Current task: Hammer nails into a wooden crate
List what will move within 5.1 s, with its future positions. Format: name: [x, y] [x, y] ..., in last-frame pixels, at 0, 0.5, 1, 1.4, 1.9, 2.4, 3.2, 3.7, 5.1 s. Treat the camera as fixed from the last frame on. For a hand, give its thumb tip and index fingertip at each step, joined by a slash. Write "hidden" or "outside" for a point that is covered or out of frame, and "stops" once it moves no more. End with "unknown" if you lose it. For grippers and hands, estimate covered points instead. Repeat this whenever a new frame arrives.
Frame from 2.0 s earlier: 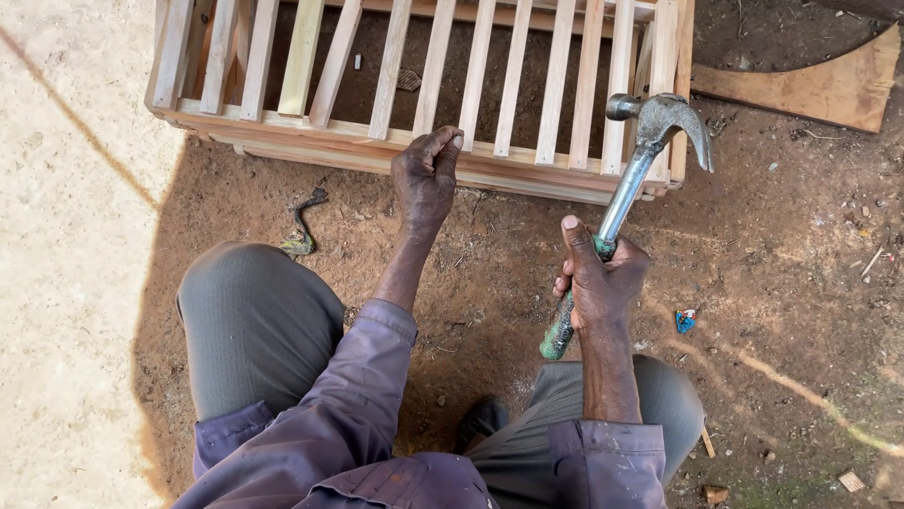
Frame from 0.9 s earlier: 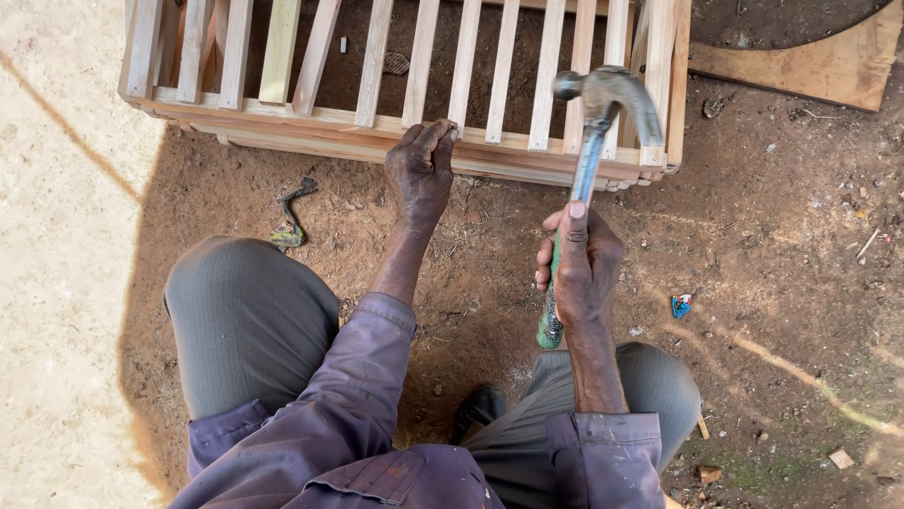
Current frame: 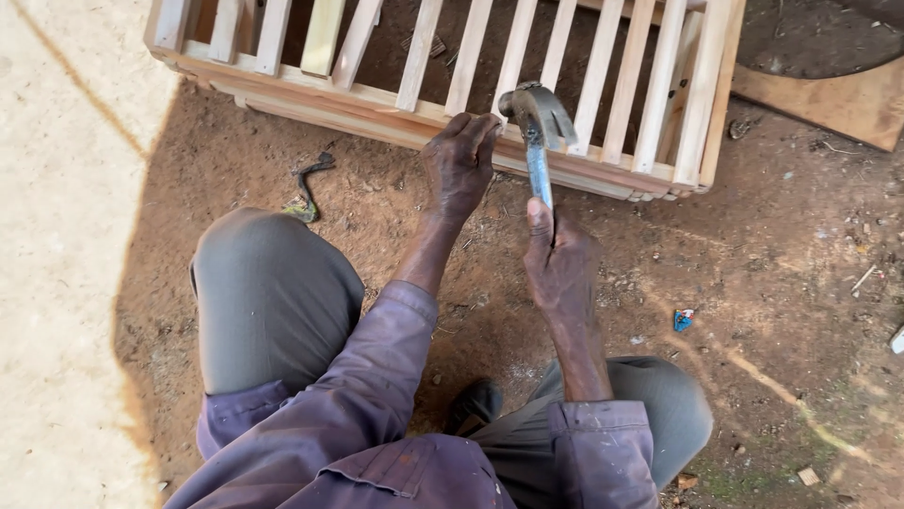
left hand: [498, 124]/[502, 119] [473, 138]/[489, 156] [493, 123]/[485, 151] [491, 130]/[482, 148] [492, 131]/[482, 147] [483, 127]/[472, 155] [487, 129]/[478, 151] [478, 122]/[461, 155] [466, 111]/[458, 129]
right hand: [538, 212]/[536, 238] [566, 211]/[542, 245] [576, 206]/[548, 234] [570, 203]/[543, 224] [543, 206]/[528, 227] [554, 209]/[533, 233] [541, 210]/[531, 231] [561, 206]/[540, 230] [537, 209]/[519, 242]

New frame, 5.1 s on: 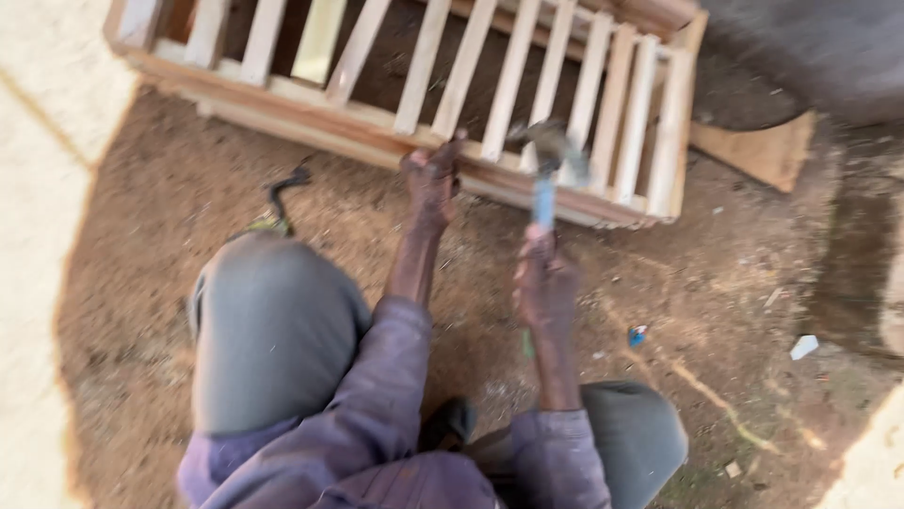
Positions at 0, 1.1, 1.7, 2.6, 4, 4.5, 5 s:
left hand: [463, 137]/[454, 153] [457, 141]/[447, 163] [468, 143]/[452, 171] [583, 222]/[615, 235] [573, 263]/[577, 248] [447, 111]/[446, 110] [453, 130]/[455, 137]
right hand: [537, 235]/[517, 265] [512, 226]/[511, 261] [581, 247]/[556, 278] [577, 264]/[582, 252] [599, 246]/[608, 238] [606, 239]/[606, 248] [598, 241]/[599, 249]

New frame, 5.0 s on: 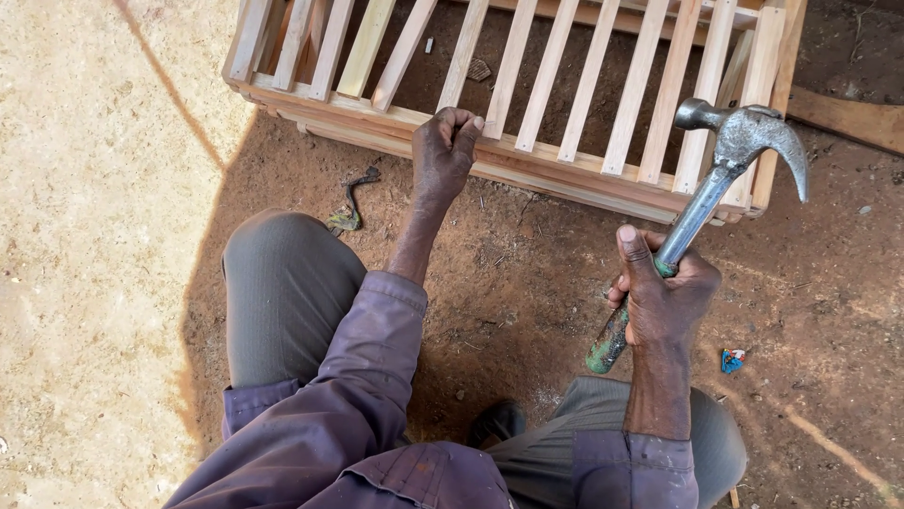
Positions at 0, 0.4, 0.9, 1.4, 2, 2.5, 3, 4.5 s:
small nail: hidden [545, 211] [573, 218] hidden hidden hidden hidden [480, 131]
left hand: [479, 120]/[482, 127] [539, 203]/[539, 205] [582, 208]/[576, 210] [507, 148]/[498, 145] [492, 96]/[499, 92] [478, 97]/[484, 99] [469, 105]/[476, 107] [479, 115]/[484, 115]
right hand: [624, 230]/[628, 240] [550, 228]/[561, 217] [566, 225]/[572, 226] [548, 217]/[553, 220] [523, 150]/[531, 167] [488, 143]/[479, 158] [488, 137]/[480, 156] [491, 134]/[480, 158]

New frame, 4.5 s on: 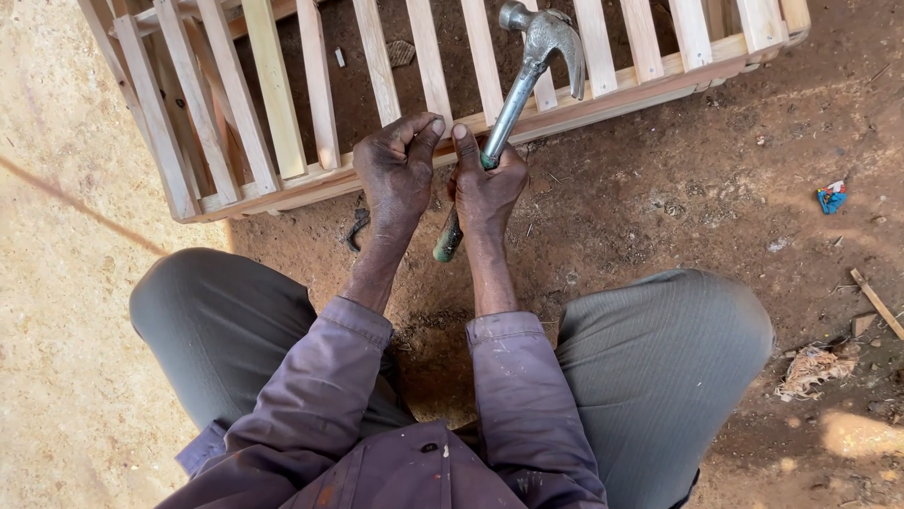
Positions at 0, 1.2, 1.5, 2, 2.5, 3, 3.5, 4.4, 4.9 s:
left hand: [437, 118]/[441, 114] [427, 133]/[433, 130] [434, 138]/[437, 132] [425, 133]/[427, 121] [419, 146]/[439, 160] [434, 125]/[431, 153] [433, 127]/[431, 163] [435, 129]/[434, 159] [443, 135]/[443, 157]
right hand: [459, 128]/[461, 157] [474, 245]/[470, 271] [480, 248]/[477, 278] [540, 238]/[519, 267] [545, 237]/[520, 259] [531, 237]/[511, 260] [481, 229]/[466, 264] [483, 228]/[474, 261] [488, 237]/[483, 255]

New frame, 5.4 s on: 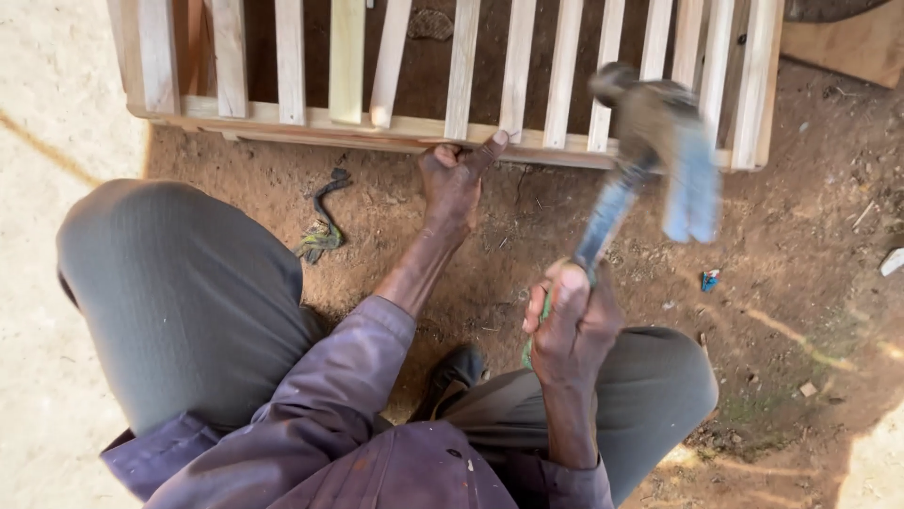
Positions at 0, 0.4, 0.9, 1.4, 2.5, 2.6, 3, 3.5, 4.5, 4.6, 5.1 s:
left hand: [500, 139]/[485, 153] [504, 144]/[481, 167] [499, 137]/[479, 154] [496, 140]/[478, 152] [499, 139]/[476, 160] [502, 138]/[478, 161] [499, 137]/[474, 167] [498, 133]/[469, 169] [475, 116]/[469, 159] [480, 115]/[466, 157] [477, 140]/[466, 147]
right hand: [575, 273]/[545, 279] [580, 274]/[546, 294] [581, 261]/[548, 283] [555, 248]/[509, 275] [536, 246]/[504, 278] [535, 249]/[504, 279] [564, 269]/[531, 274] [543, 246]/[525, 256] [622, 236]/[572, 245] [683, 252]/[602, 240] [721, 258]/[656, 240]

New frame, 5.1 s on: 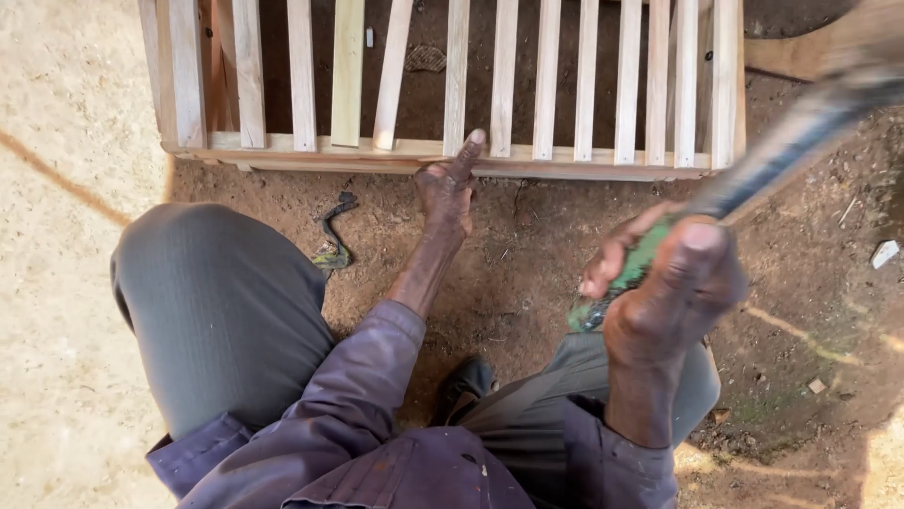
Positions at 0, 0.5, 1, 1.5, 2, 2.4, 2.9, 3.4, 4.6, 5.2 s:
small nail: hidden hidden hidden hidden hidden hidden hidden hidden [508, 234] [441, 173]
left hand: [475, 157]/[466, 164] [450, 131]/[461, 173] [440, 109]/[468, 143] [440, 137]/[462, 169] [445, 126]/[474, 149] [439, 124]/[453, 129] [472, 175]/[498, 202] [457, 170]/[516, 162] [500, 233]/[503, 224] [438, 169]/[439, 168]
right hand: [696, 239]/[642, 230] [583, 273]/[543, 281] [700, 229]/[630, 224] [665, 227]/[612, 234] [612, 233]/[577, 257] [538, 273]/[513, 315] [632, 241]/[598, 265] [499, 234]/[517, 213] [515, 221]/[521, 233] [537, 204]/[491, 248]

